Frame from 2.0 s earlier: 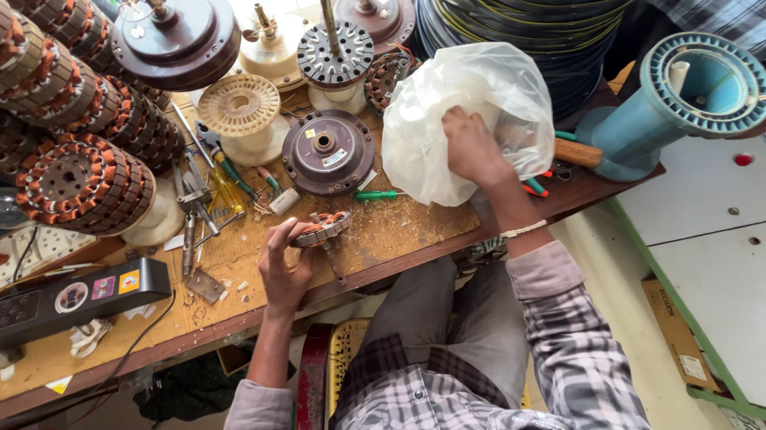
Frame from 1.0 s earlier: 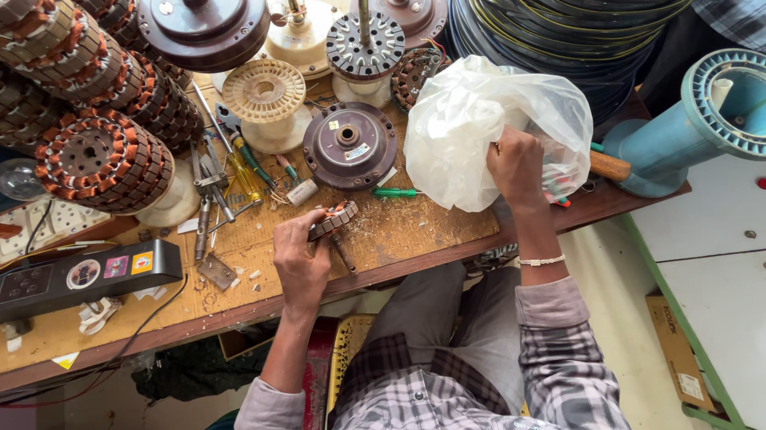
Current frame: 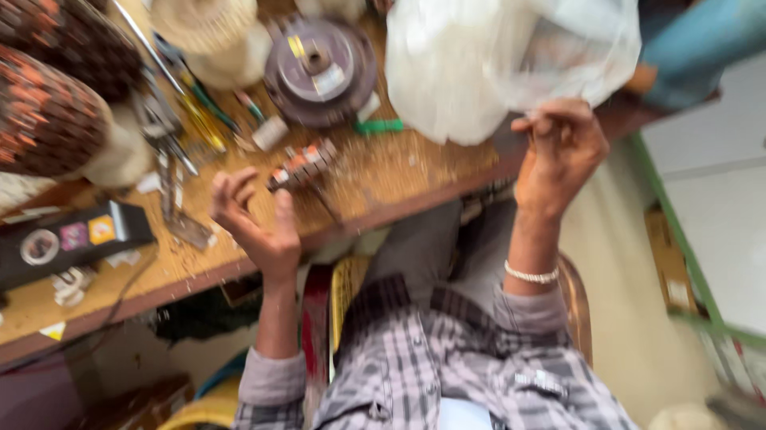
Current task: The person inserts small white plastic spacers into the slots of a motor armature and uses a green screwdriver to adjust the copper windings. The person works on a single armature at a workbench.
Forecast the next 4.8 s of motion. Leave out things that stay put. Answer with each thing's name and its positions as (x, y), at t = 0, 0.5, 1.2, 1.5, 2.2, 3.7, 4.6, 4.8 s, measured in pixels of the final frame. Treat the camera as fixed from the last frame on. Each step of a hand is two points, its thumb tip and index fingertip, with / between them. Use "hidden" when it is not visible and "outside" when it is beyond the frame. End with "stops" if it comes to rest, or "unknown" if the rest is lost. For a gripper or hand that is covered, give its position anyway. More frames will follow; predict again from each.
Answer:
small white plastic spacer: hidden (423, 174) (375, 213) (354, 229) hidden (353, 236) (359, 214) (373, 212)
left hand: (285, 195)/(224, 178) (313, 205)/(310, 197) (356, 226)/(355, 219) (350, 231)/(355, 225) (350, 231)/(343, 226) (350, 238)/(347, 230) (349, 224)/(352, 216) (342, 226)/(346, 220)
right hand: (538, 120)/(539, 115) (426, 177)/(427, 174) (361, 222)/(362, 216) (354, 229)/(356, 223) (339, 215)/(344, 210) (356, 237)/(356, 221) (361, 203)/(362, 197) (372, 202)/(371, 197)

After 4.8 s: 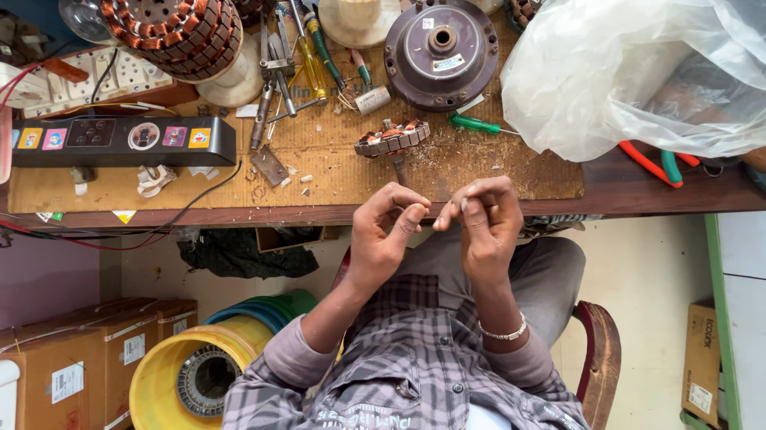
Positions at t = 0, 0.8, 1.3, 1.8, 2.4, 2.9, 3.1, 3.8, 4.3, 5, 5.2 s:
small white plastic spacer: (463, 204) (443, 217) (422, 242) (412, 246) (463, 247) (504, 223) (519, 219) (408, 164) (406, 163) stops
left hand: (421, 209)/(425, 205) (433, 233)/(439, 205) (421, 245)/(422, 235) (408, 245)/(402, 248) (440, 230)/(439, 221) (390, 178)/(383, 126) (395, 153)/(377, 111) (403, 148)/(398, 86) (407, 147)/(379, 79) (407, 148)/(368, 80) (406, 146)/(369, 78)
right hand: (466, 194)/(465, 189) (451, 207)/(449, 205) (424, 232)/(425, 227) (409, 238)/(411, 239) (467, 238)/(462, 236) (512, 224)/(504, 218) (522, 220)/(517, 217) (417, 165)/(420, 165) (411, 163)/(415, 162) stops

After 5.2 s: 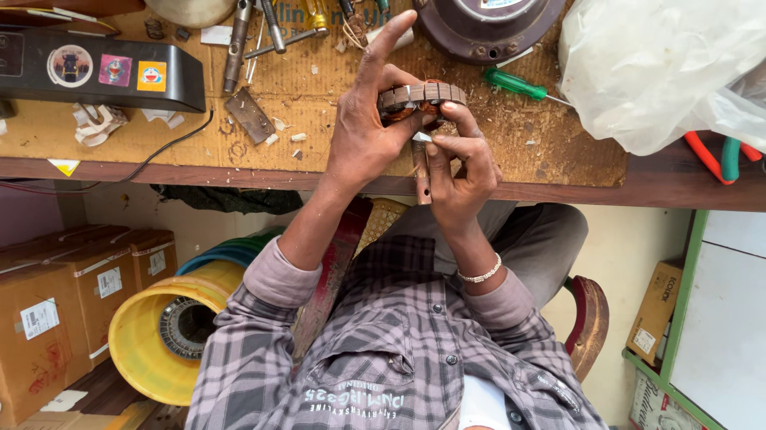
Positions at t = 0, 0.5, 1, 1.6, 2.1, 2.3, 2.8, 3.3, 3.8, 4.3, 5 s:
copper-wound motor armature with shaft: (421, 98) (424, 95) (424, 97) (427, 90) (427, 99) (426, 102) (423, 104) (423, 107) (418, 113) (420, 118) (415, 108)
small white plastic spacer: (421, 137) (421, 133) (422, 134) (422, 136) (448, 110) (447, 107) (437, 117) (432, 116) (432, 120) (430, 124) (422, 121)
left hand: (430, 113)/(396, 20) (429, 109)/(393, 2) (422, 111)/(387, 13) (421, 107)/(436, 74) (434, 113)/(444, 76) (430, 115)/(440, 77) (425, 116)/(441, 79) (426, 119)/(444, 83) (433, 116)/(442, 85) (427, 120)/(441, 92) (416, 119)/(415, 80)
right hand: (428, 137)/(439, 137) (424, 123)/(436, 123) (422, 124)/(435, 122) (431, 136)/(442, 137) (450, 94)/(465, 92) (451, 95)/(460, 87) (451, 110)/(448, 107) (452, 120)/(442, 114) (461, 130)/(443, 127) (447, 130)/(433, 127) (416, 122)/(432, 117)

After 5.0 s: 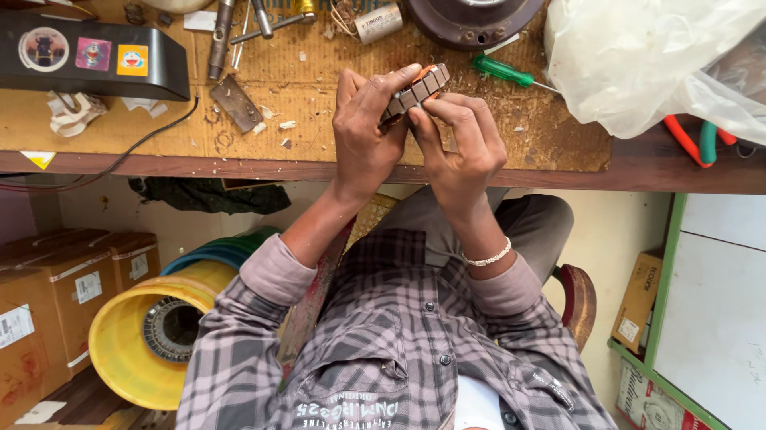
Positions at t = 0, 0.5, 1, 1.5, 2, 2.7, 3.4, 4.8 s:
copper-wound motor armature with shaft: (414, 93) (411, 94) (414, 83) (414, 91) (406, 118) (405, 116) (396, 112) (405, 116)
green-handled screwdriver: (511, 74) (511, 74) (511, 74) (511, 74) (511, 74) (511, 74) (511, 74) (488, 53)
left hand: (413, 107)/(414, 64) (417, 102)/(417, 68) (414, 94)/(418, 61) (414, 104)/(425, 68) (402, 127)/(418, 95) (406, 137)/(417, 106) (418, 141)/(389, 92) (408, 136)/(402, 112)
right hand: (414, 109)/(431, 104) (418, 103)/(431, 100) (420, 92)/(432, 94) (420, 100)/(434, 101) (409, 125)/(419, 70) (418, 118)/(423, 74) (421, 122)/(420, 73) (519, 63)/(508, 36)

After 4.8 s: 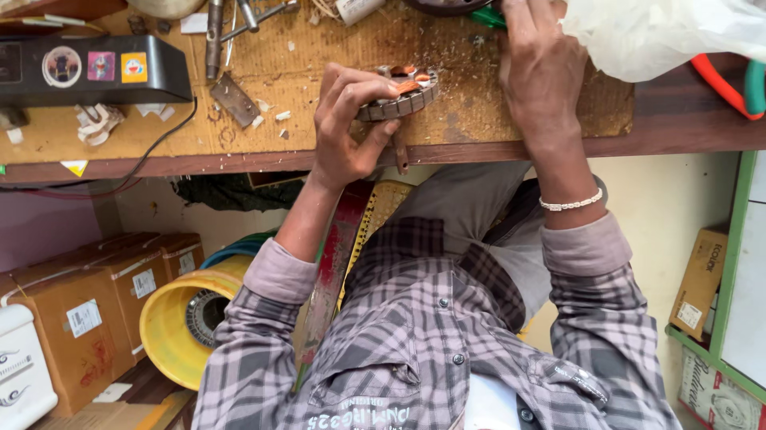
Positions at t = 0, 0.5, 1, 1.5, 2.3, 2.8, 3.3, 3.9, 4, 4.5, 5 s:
green-handled screwdriver: (491, 18) (553, 96) (496, 118) (466, 158) (486, 127) (469, 143) (493, 95) (467, 96) (467, 87) (458, 92) (478, 95)
left hand: (402, 116)/(391, 91) (391, 123)/(380, 94) (394, 134)/(385, 93) (413, 120)/(405, 83) (413, 119)/(401, 82) (414, 120)/(401, 77) (410, 125)/(379, 55) (405, 123)/(409, 82) (410, 123)/(408, 83) (411, 124)/(407, 82) (404, 122)/(406, 85)
right hand: (526, 24)/outside (524, 96)/(549, 72) (481, 127)/(506, 100) (428, 145)/(441, 133) (452, 125)/(463, 108) (440, 136)/(457, 125) (468, 99)/(485, 87) (439, 102)/(459, 87) (439, 97)/(455, 74) (430, 100)/(451, 70) (454, 98)/(473, 79)

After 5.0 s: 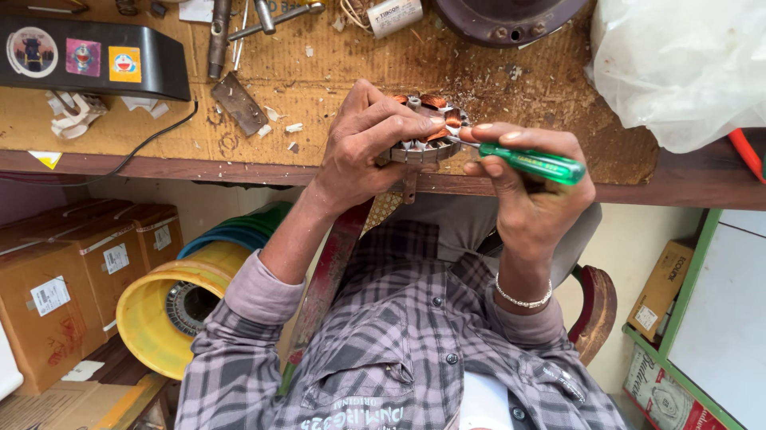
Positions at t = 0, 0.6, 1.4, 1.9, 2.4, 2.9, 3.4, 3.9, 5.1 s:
copper-wound motor armature with shaft: (420, 131) (420, 131) (384, 145) (382, 79) (388, 77) (393, 111) (500, 150) (513, 148) (519, 140)
green-handled screwdriver: (518, 159) (513, 156) (604, 165) (551, 105) (539, 118) (584, 95) (569, 97) (591, 130) (591, 130)
left hand: (425, 156)/(436, 125) (428, 160)/(435, 128) (393, 155)/(395, 136) (317, 29)/outside (406, 101)/(356, 48) (381, 114)/(384, 70) (476, 154)/(521, 132) (495, 151)/(541, 115) (499, 147)/(547, 110)
right hand: (489, 152)/(511, 134) (478, 153)/(502, 132) (559, 158)/(595, 134) (544, 102)/(555, 88) (537, 118)/(543, 102) (581, 85)/(582, 81) (576, 103)/(575, 94) (540, 176)/(548, 166) (520, 180)/(520, 165)

